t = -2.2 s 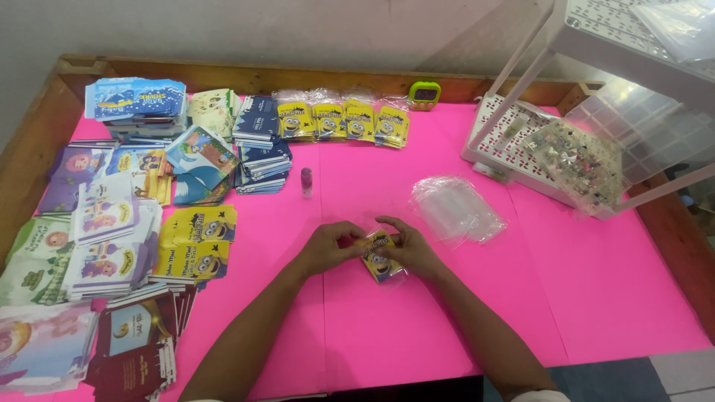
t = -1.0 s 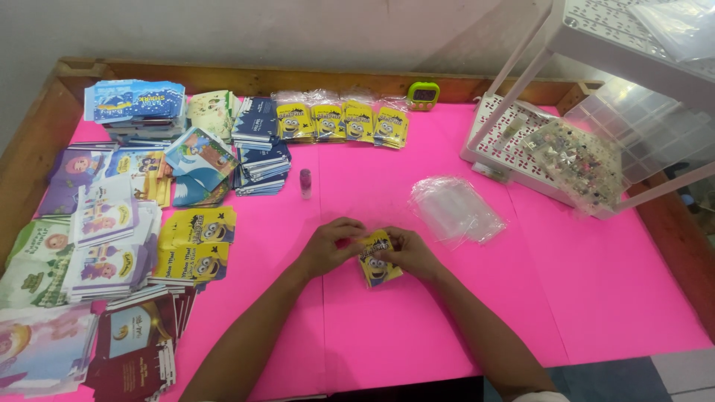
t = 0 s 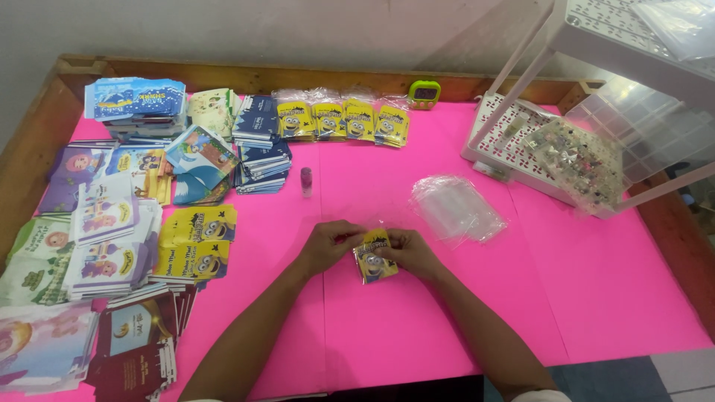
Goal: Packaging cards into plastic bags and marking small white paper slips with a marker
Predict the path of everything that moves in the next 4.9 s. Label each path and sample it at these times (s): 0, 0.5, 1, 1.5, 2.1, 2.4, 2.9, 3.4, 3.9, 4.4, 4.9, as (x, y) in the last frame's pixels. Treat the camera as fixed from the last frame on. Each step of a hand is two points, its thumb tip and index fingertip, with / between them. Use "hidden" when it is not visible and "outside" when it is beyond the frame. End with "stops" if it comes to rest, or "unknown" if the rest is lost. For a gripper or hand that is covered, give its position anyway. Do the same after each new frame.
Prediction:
yellow Minion envelope in clear sleeve: (375, 256) (375, 254) (371, 245) (371, 241) (366, 115) (364, 123) (359, 115) stops
yellow Minion envelope with white inside: (197, 242) (197, 242) (197, 242) (197, 242) (197, 242) (197, 242) (197, 242) (197, 242) (185, 236) (187, 240) (296, 216)
left hand: (363, 238)/(367, 230) (360, 238)/(366, 228) (354, 228)/(360, 218) (352, 227)/(356, 216) (349, 223)/(350, 218) (347, 223)/(349, 218) (350, 224)/(352, 219) (285, 209)/(281, 193) (213, 227)/(204, 219) (224, 229)/(212, 225) (277, 217)/(268, 203)
right hand: (371, 254)/(367, 243) (370, 246)/(374, 252) (372, 259)/(367, 242) (382, 244)/(380, 220) (375, 129)/(376, 115) (365, 141)/(371, 126) (374, 202)/(370, 193) (378, 241)/(380, 231) stops

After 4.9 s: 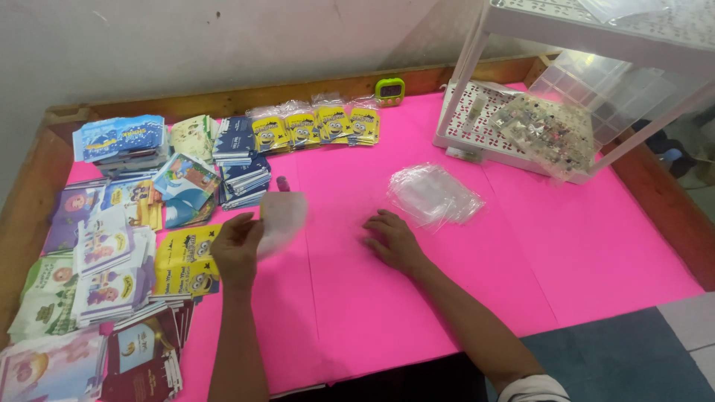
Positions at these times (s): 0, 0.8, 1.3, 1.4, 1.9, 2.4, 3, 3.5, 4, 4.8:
yellow Minion envelope with white inside: (279, 222) (345, 250) (341, 250) (341, 250) (344, 250) (346, 250) (347, 250) (338, 256) stops
purple glue stick: (284, 186) (284, 186) (293, 191) (301, 191) (323, 207) (336, 212) (327, 223) (350, 220) (338, 215) (318, 212)
left hand: (263, 225)/(252, 213) (309, 216)/(303, 211) (301, 197)/(292, 185) (306, 200)/(287, 180) (330, 210)/(316, 192) (343, 215)/(341, 192) (333, 233)/(335, 207) (360, 224)/(356, 207) (344, 216)/(343, 196) (324, 214)/(321, 193)
right hand: (362, 239)/(363, 227) (369, 228)/(368, 218) (348, 251)/(338, 235) (347, 253)/(335, 235) (347, 254)/(334, 238) (336, 271)/(334, 241) (340, 272)/(341, 254) (328, 284)/(331, 267) stops

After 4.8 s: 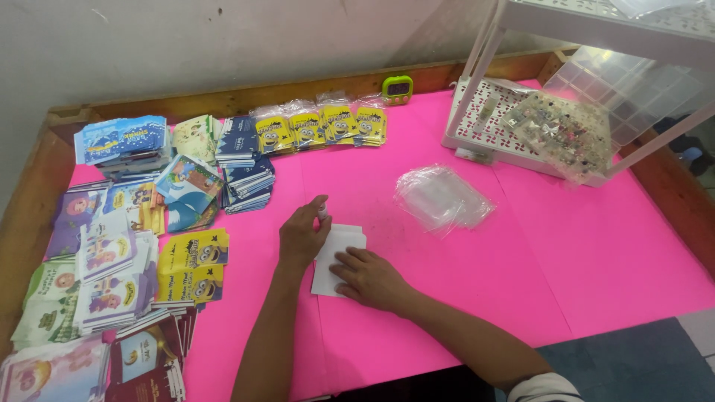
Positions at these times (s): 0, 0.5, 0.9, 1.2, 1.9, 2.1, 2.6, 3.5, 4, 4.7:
purple glue stick: (322, 216) (309, 216) (308, 216) (310, 206) (343, 205) stops
left hand: (328, 217)/(325, 196) (313, 217)/(304, 200) (309, 218)/(308, 203) (322, 210)/(297, 185) (346, 210)/(336, 183) (345, 214)/(326, 182) (320, 244)/(319, 212) (325, 232)/(326, 206) (326, 255)/(327, 209) (330, 251)/(332, 235)
right hand: (336, 289)/(333, 269) (337, 289)/(332, 269) (338, 289)/(333, 268) (340, 289)/(335, 270) (352, 252)/(354, 224) (351, 253)/(353, 224) (352, 253)/(355, 229) (352, 252)/(356, 225) (351, 252)/(354, 228) (350, 252)/(353, 238)

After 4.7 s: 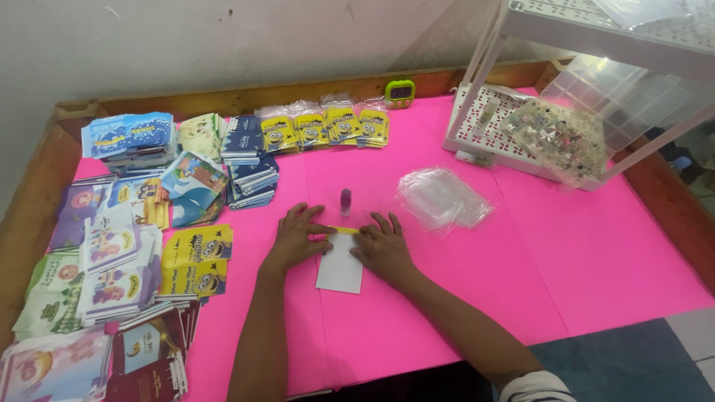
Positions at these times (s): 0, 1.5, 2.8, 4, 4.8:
yellow Minion envelope with white inside: (342, 259) (360, 251) (359, 254) (365, 238) (371, 228)
left hand: (331, 248)/(333, 232) (340, 233)/(340, 228) (360, 276)/(359, 253) (352, 240)/(353, 222) (362, 239)/(355, 217)
right hand: (351, 250)/(355, 236) (368, 237)/(364, 221) (378, 259)/(378, 258) (372, 239)/(385, 208) (370, 233)/(371, 230)

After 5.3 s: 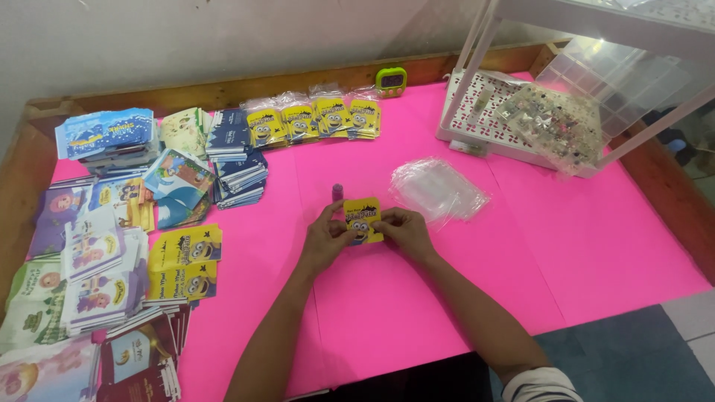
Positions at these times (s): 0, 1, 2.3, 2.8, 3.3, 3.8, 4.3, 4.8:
yellow Minion envelope with white inside: (363, 221) (364, 223) (362, 239) (363, 245) (364, 246) (363, 244) (358, 224) (348, 217)
clear plastic bag: (436, 190) (434, 190) (381, 246) (382, 251) (393, 254) (388, 252) (384, 260) (376, 262)
left hand: (357, 235)/(349, 201) (355, 230)/(363, 221) (360, 241)/(358, 242) (368, 247)/(360, 250) (370, 248)/(358, 254) (366, 240)/(355, 251) (353, 230)/(353, 212) (340, 221)/(326, 204)
right hand: (371, 228)/(373, 225) (412, 195)/(418, 192) (374, 221)/(376, 207) (371, 239)/(365, 218) (374, 233)/(376, 233) (380, 239)/(382, 234) (382, 243)/(383, 238) (379, 252)/(375, 245)

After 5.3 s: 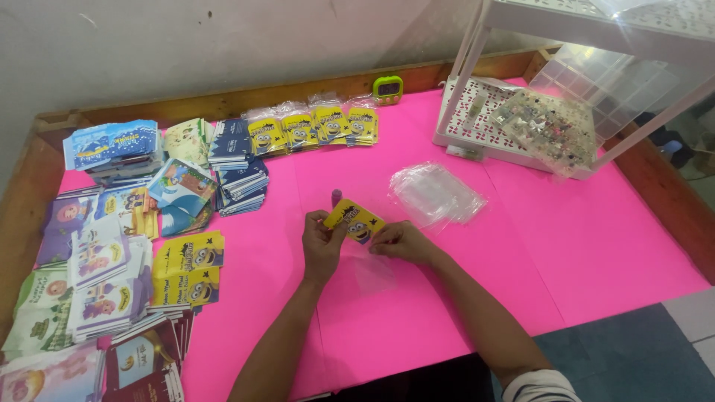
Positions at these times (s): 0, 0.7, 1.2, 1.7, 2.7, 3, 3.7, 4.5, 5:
yellow Minion envelope with white inside: (354, 222) (359, 225) (358, 226) (364, 232) (372, 231) (378, 238) (383, 251) stops
clear plastic bag: (372, 264) (381, 256) (388, 260) (388, 249) (383, 252) stops
left hand: (346, 224)/(332, 218) (355, 235)/(345, 207) (352, 236)/(345, 209) (358, 234)/(358, 208) (362, 240)/(352, 206) (364, 240)/(365, 218) (366, 241)/(366, 231) stops
right hand: (371, 250)/(369, 248) (377, 240)/(376, 228) (378, 239)/(376, 232) (376, 235)/(374, 217) (376, 242)/(369, 211) (377, 243)/(369, 214) (377, 255)/(369, 235) stops

